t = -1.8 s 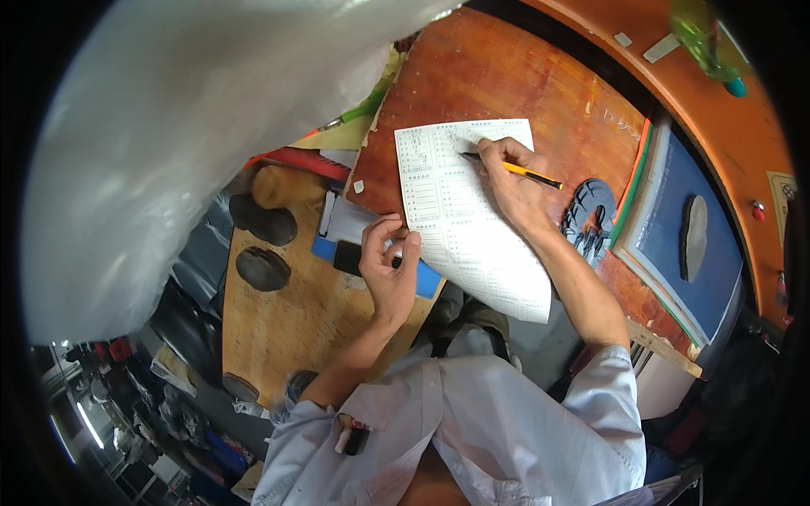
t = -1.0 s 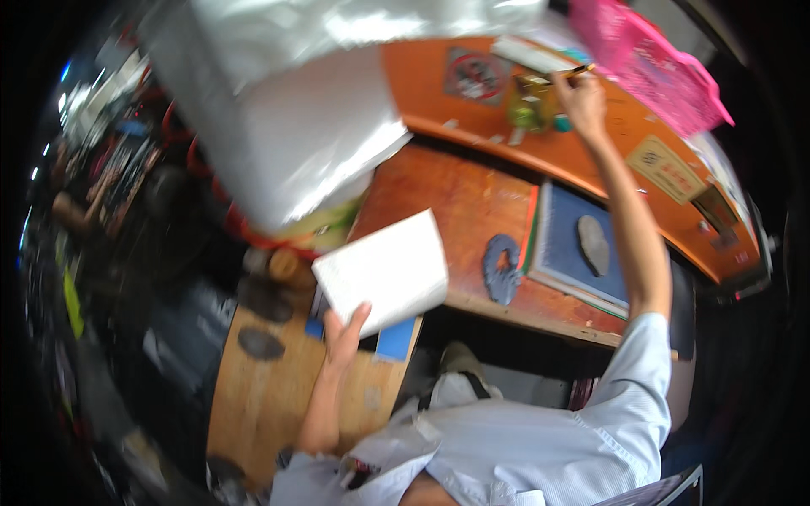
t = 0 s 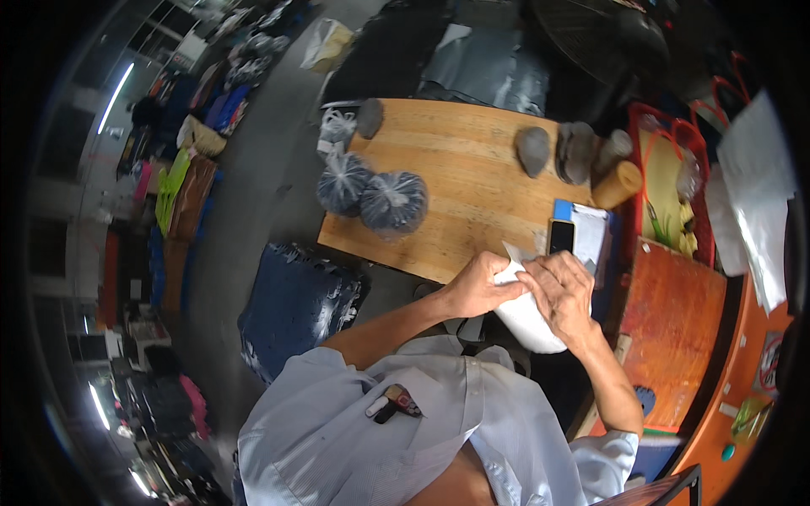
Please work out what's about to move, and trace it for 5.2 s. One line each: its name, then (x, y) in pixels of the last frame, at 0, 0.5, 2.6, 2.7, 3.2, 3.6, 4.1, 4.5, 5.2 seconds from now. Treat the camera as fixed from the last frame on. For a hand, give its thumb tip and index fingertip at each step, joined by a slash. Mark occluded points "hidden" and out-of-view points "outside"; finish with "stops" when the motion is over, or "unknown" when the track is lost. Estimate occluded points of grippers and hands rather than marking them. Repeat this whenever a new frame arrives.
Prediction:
sheet of white labels with yellow backing: (526, 310) (358, 293) (310, 240) (311, 242) (329, 251) (325, 246) (324, 247) (325, 245) (341, 271)
small white label: hidden hidden hidden hidden (348, 244) (343, 242) (341, 244) (341, 240) (379, 196)
left hand: (521, 290)/(520, 288) (379, 284)/(380, 282) (334, 257)/(339, 246) (334, 259)/(339, 249) (341, 272)/(349, 264) (343, 267)/(349, 260) (341, 266)/(347, 262) (341, 268)/(348, 262) (336, 296)/(344, 289)
right hand: (521, 278)/(530, 267) (374, 265)/(378, 263) (327, 244)/(326, 234) (328, 246)/(327, 236) (347, 253)/(350, 247) (347, 260)/(343, 247) (346, 249)/(348, 245) (344, 248)/(348, 243) (379, 213)/(376, 203)

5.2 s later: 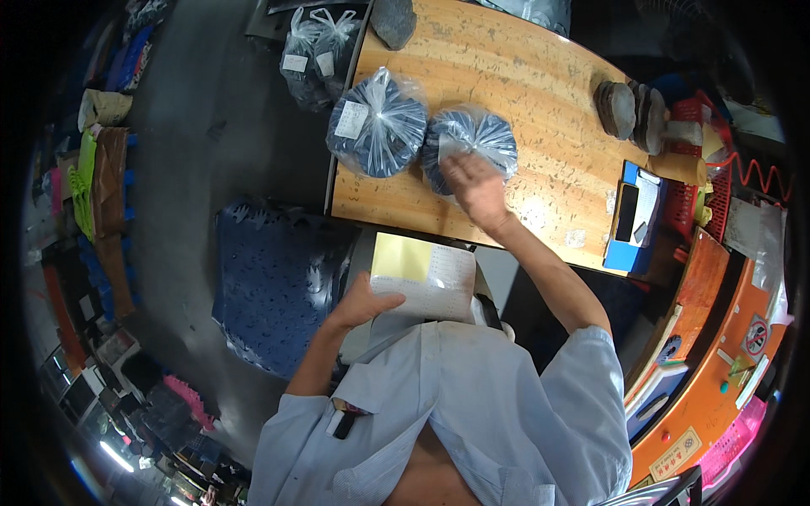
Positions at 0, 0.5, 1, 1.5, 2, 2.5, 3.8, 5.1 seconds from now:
sheet of white labels with yellow backing: (424, 277) (430, 276) (425, 242) (743, 158) (700, 162) (708, 177) stops
small white label: (453, 151) (453, 159) (453, 159) (453, 159) (453, 159) (453, 159) (450, 159) (411, 156)
clear bag of blue pieces: (377, 128) (377, 128) (377, 128) (377, 128) (377, 128) (377, 123) (278, 133) (334, 137)
clear bag of blue pieces: (471, 148) (471, 148) (471, 148) (471, 148) (471, 148) (471, 148) (464, 146) (422, 146)
left hand: (402, 300)/(402, 282) (409, 297)/(409, 275) (382, 247)/(380, 228) (458, 243)/(458, 237) (420, 241)/(418, 231) (374, 124)/(353, 123) (264, 153)/(256, 152) (330, 202)/(331, 199)
right hand: (453, 176)/(449, 160) (463, 154)/(458, 144) (470, 288)/(469, 280) (733, 232)/(739, 215) (694, 211)/(700, 207) (680, 196)/(682, 192) (477, 165)/(486, 159) (462, 164)/(469, 161)

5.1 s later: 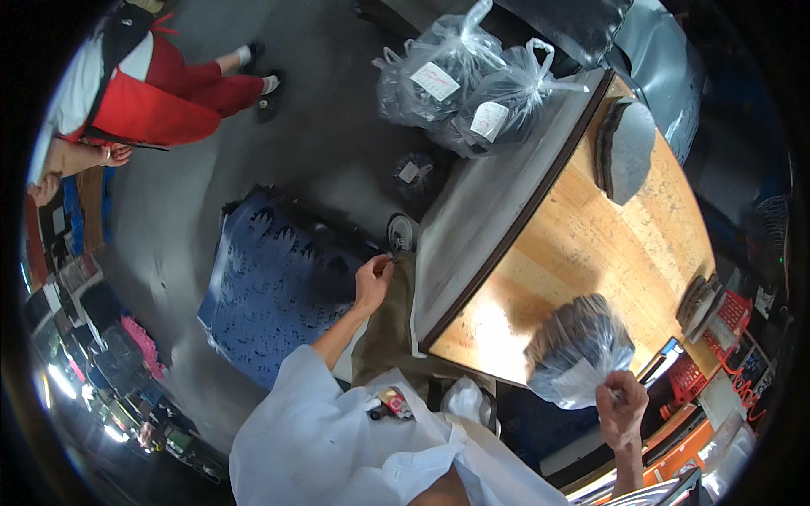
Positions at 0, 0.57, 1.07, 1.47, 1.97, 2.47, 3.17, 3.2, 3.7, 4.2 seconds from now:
small white label: (576, 381) (345, 211) (415, 188) (403, 181) hidden hidden hidden hidden hidden hidden
clear bag of blue pieces: (580, 353) (344, 193) (417, 182) (412, 182) hidden hidden hidden hidden hidden hidden
grey oval cutting die: hidden hidden hidden hidden (588, 499) (588, 499) (590, 496) (591, 495) (599, 495) (604, 487)
red-brown sliding press table: (606, 453) (606, 453) (606, 453) (606, 453) (606, 453) (606, 453) (586, 461) (586, 461) (586, 468) (590, 473)
left hand: (391, 265)/(389, 257) (397, 316)/(389, 299) (403, 315)/(394, 306) (389, 315)/(388, 306) (338, 267)/(343, 264) (523, 414)/(522, 408) (584, 470)/(585, 469) stops
right hand: (600, 390)/(606, 389) (376, 206)/(384, 196) (428, 187)/(432, 185) (345, 248)/(350, 249) (465, 370)/(463, 363) (479, 444)/(474, 439) (584, 487)/(584, 493) (586, 485)/(587, 492) (593, 486)/(597, 488) (600, 477)/(604, 480)

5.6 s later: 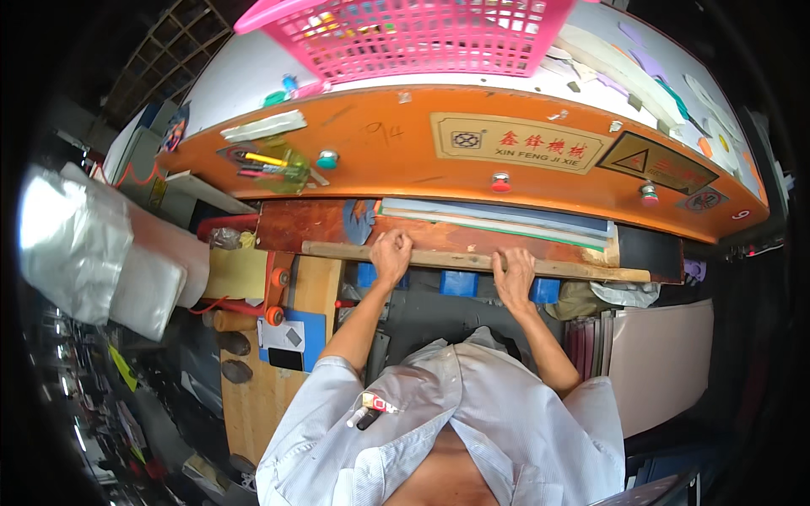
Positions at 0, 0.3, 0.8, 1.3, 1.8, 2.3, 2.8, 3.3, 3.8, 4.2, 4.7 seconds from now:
grey oval cutting die: hidden hidden (405, 244) (422, 278) (431, 276) (435, 275) (453, 282) (467, 226) stops
red-brown sliding press table: (462, 234) (449, 243) (429, 278) (429, 278) (429, 278) (429, 278) (429, 278) (479, 251) (530, 234) (531, 230) (505, 256)
left hand: (405, 235)/(403, 238) (407, 244)/(406, 246) (393, 262)/(387, 250) (417, 284)/(420, 297) (408, 288)/(416, 300) (426, 308)/(427, 317) (410, 332)/(411, 338) (423, 293)/(422, 292) (414, 232)/(408, 242) (415, 225)/(408, 230) (423, 271)/(420, 273)
right hand: (495, 254)/(500, 251) (502, 262)/(503, 263) (402, 270)/(414, 244) (428, 297)/(433, 273) (433, 285)/(436, 266) (442, 281)/(441, 268) (448, 308)/(458, 288) (513, 228)/(525, 222) (568, 238)/(569, 239) (502, 251)/(507, 247) (507, 283)/(511, 282)

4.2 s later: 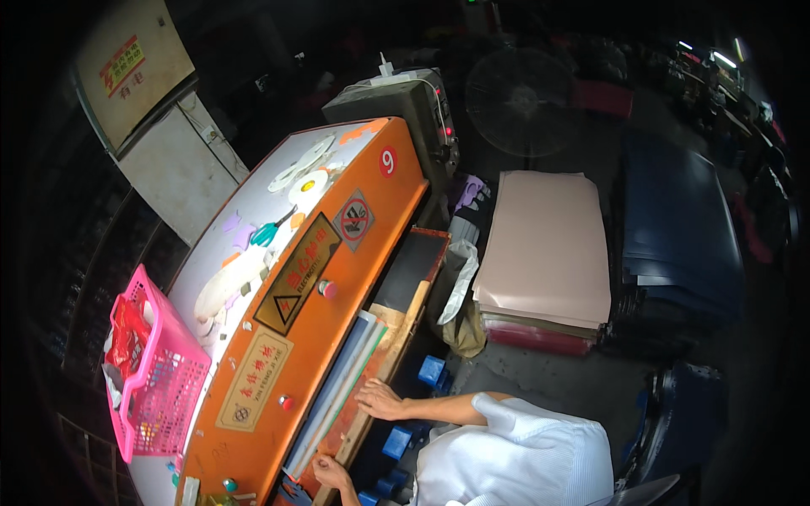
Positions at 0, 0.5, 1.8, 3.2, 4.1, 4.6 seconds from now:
grey oval cutting die: (316, 430) (316, 430) (356, 406) (325, 385) stops
red-brown sliding press table: (348, 379) (357, 409) (346, 450) (344, 409) (329, 433) (328, 418)
left hand: (320, 455)/(324, 460) (356, 466)/(359, 468) (365, 455)/(373, 457) (338, 437)/(340, 439) (334, 423)/(334, 425) (325, 426)/(325, 428)
right hand: (360, 406)/(358, 400) (383, 413)/(385, 409) (372, 418)/(355, 397) (374, 346)/(382, 351) (350, 280)/(350, 279) (357, 329)/(359, 330)

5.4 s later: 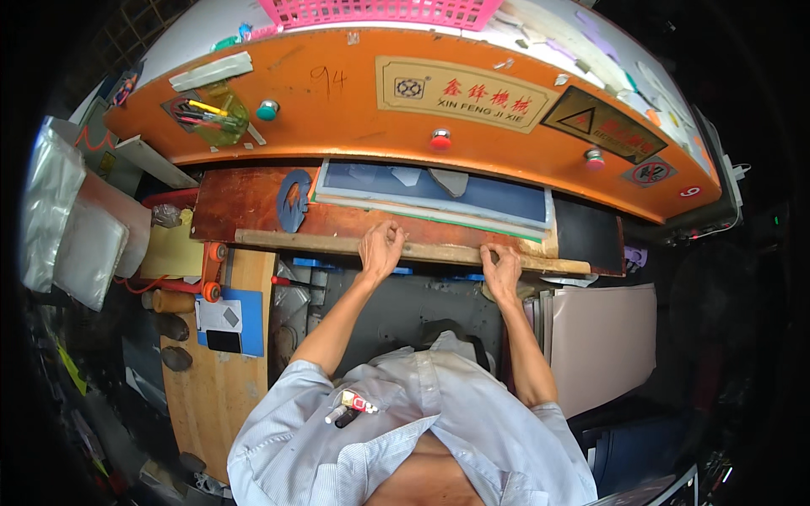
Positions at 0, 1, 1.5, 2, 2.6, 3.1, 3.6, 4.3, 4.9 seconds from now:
grey oval cutting die: (449, 181) (477, 241) (474, 244) (514, 230) (514, 230) (514, 230) (505, 275) (531, 241) (537, 252)
red-brown sliding press table: (411, 215) (412, 250) (414, 247) (433, 240) (460, 215) (469, 227) (437, 258) (437, 258) (429, 249)
left hand: (398, 229)/(396, 228) (434, 289)/(435, 306) (409, 321)/(407, 321) (416, 268)/(412, 269) (410, 216)/(403, 218) (412, 238)/(405, 243) (443, 289)/(442, 285) (460, 316)/(457, 332) (425, 303)/(420, 305)
right hand: (484, 249)/(488, 248) (479, 244)/(478, 233) (460, 270)/(482, 242) (585, 197)/(589, 201) (482, 246)/(487, 241) (482, 263)/(486, 257) (451, 288)/(476, 256) (504, 285)/(524, 262) (511, 255)/(535, 238)

